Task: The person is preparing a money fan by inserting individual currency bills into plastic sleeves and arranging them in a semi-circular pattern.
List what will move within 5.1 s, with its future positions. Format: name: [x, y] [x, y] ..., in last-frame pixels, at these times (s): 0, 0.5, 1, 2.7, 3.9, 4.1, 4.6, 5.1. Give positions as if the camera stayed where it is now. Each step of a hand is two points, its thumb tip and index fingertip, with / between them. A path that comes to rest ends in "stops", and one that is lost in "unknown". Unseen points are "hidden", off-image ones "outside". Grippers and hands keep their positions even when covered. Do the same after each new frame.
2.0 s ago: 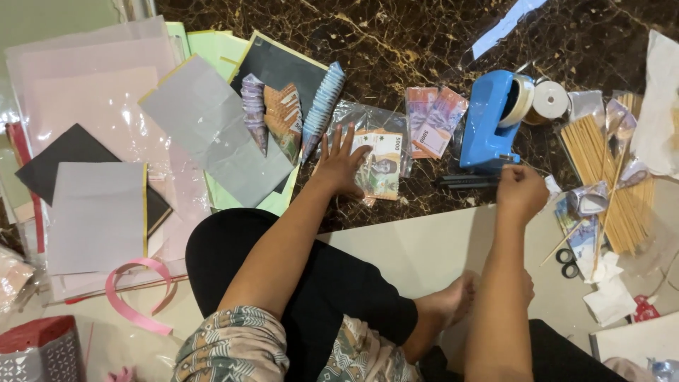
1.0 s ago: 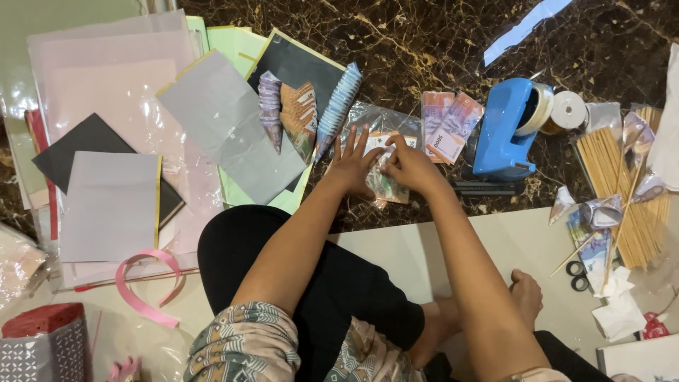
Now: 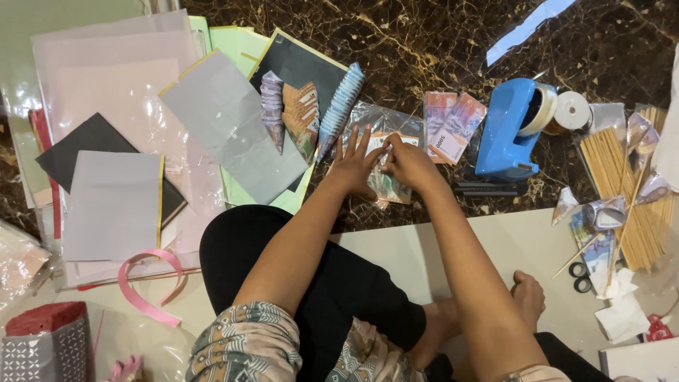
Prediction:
left hand: [376, 198]/[383, 148] [376, 198]/[384, 148] [376, 198]/[383, 149] [136, 339]/[107, 267] [324, 246]/[324, 233] [343, 220]/[348, 210] [378, 210]/[390, 189] [383, 207]/[386, 190]
right hand: [388, 170]/[388, 150] [388, 166]/[387, 149] [379, 166]/[394, 150] [381, 172]/[404, 167] [415, 182]/[421, 166] [402, 206]/[406, 186] [393, 208]/[398, 182] [389, 204]/[392, 182]

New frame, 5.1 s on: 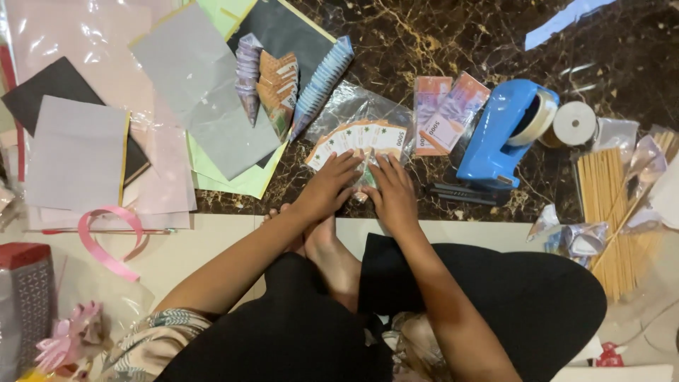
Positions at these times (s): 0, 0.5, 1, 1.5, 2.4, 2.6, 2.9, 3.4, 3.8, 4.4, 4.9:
sleeved 5000 banknote: hidden hidden [449, 106] [455, 82] [436, 122] [387, 156] [400, 114] [381, 162] [439, 113] [427, 136] [406, 142]
sleeved 5000 banknote: hidden hidden hidden hidden [407, 64] [382, 84] [380, 45] [393, 101] [394, 100] [413, 81] [413, 81]
right hand: [361, 189]/[369, 166] [372, 179]/[375, 161] [462, 101]/[477, 66] [480, 85]/[481, 82] [435, 157]/[437, 131] [386, 179]/[381, 157] [410, 142]/[401, 123] [382, 186]/[373, 161] [457, 145]/[450, 116] [464, 142]/[466, 126] [415, 136]/[410, 117]

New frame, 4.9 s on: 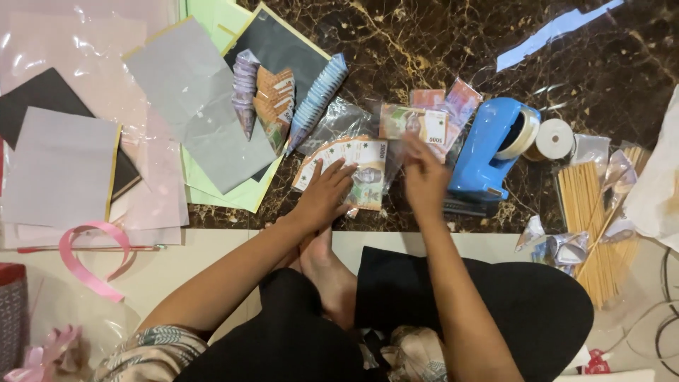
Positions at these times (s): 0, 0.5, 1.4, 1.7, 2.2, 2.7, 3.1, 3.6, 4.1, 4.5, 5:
sleeved 5000 banknote: [401, 157] [396, 134] [378, 173] stops
left hand: [348, 208]/[351, 184] [349, 208]/[351, 183] [351, 210]/[354, 169] [351, 211]/[355, 168] [350, 211]/[356, 168] [351, 202]/[357, 168] [351, 200]/[357, 168] [350, 200]/[357, 167] [348, 200]/[361, 168] [348, 197]/[361, 174] [345, 200]/[358, 178]
right hand: [410, 152]/[405, 134] [405, 169]/[399, 148] [361, 202]/[363, 180] [363, 201]/[363, 180] [359, 203]/[365, 183] [359, 203]/[366, 183] [360, 203]/[366, 182] [361, 202]/[366, 181] [361, 201]/[366, 180] [360, 202]/[373, 172] [360, 202]/[374, 173]

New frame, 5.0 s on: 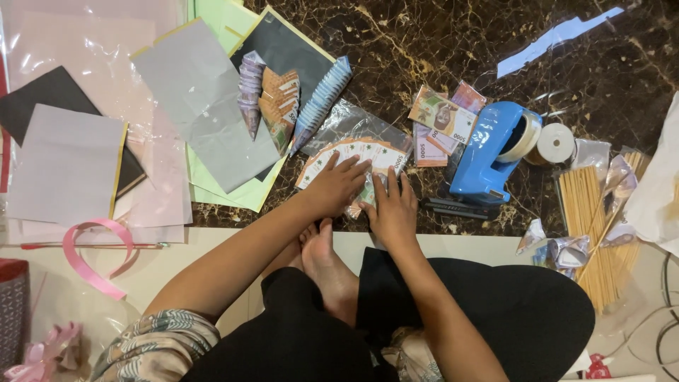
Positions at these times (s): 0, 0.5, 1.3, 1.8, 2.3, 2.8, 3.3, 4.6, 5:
left hand: [346, 203]/[359, 181] [346, 201]/[361, 178] [343, 204]/[365, 170] [345, 203]/[366, 160] [345, 202]/[367, 157] [348, 206]/[368, 157] [348, 206]/[363, 155] stops
right hand: [360, 205]/[376, 176] [360, 203]/[376, 176] [461, 181]/[476, 169] [510, 187]/[533, 182] [492, 205]/[513, 208] [491, 212]/[522, 210] [377, 194]/[390, 180] [357, 180]/[369, 160] [358, 182]/[382, 167]

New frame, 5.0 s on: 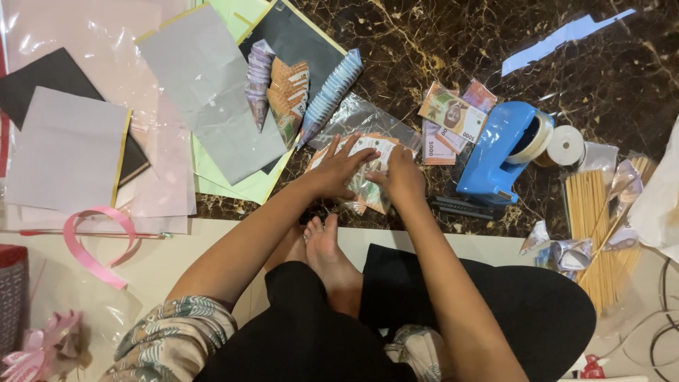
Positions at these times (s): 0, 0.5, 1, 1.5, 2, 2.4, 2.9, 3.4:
sleeved 5000 banknote: [384, 174] [385, 179] [383, 171] [379, 164] stops
sleeved 5000 banknote: [452, 112] [452, 112] [451, 120] [401, 175] [398, 174] [398, 174] [406, 174] [407, 161]
left hand: [355, 200]/[372, 150] [357, 202]/[373, 150] [362, 203]/[363, 152] [361, 201]/[362, 148] [363, 201]/[365, 149] [364, 201]/[370, 162] [363, 199]/[373, 175] [372, 176]/[379, 177]
right hand: [368, 178]/[393, 163] [410, 159]/[417, 152] [423, 126]/[431, 117] [397, 203]/[385, 203] [383, 219]/[382, 187] [402, 201]/[417, 196] [406, 200]/[415, 195] [416, 194]/[421, 185]

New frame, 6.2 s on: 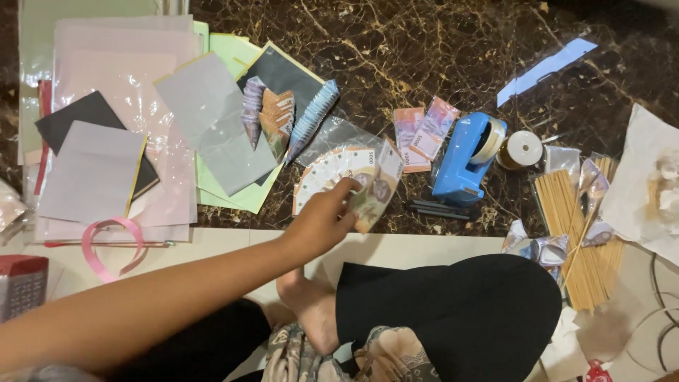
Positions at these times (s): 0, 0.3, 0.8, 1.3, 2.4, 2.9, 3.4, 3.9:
sleeved 5000 banknote: [377, 187] [428, 190] [382, 179] [371, 177] stops
left hand: [353, 219]/[358, 190] [408, 223]/[403, 202] [341, 186]/[344, 175] [349, 191]/[355, 173] [349, 196]/[356, 174] stops
right hand: [664, 223]/[665, 212] [470, 211]/[477, 197] [385, 189]/[390, 176] [364, 200]/[375, 178] stops

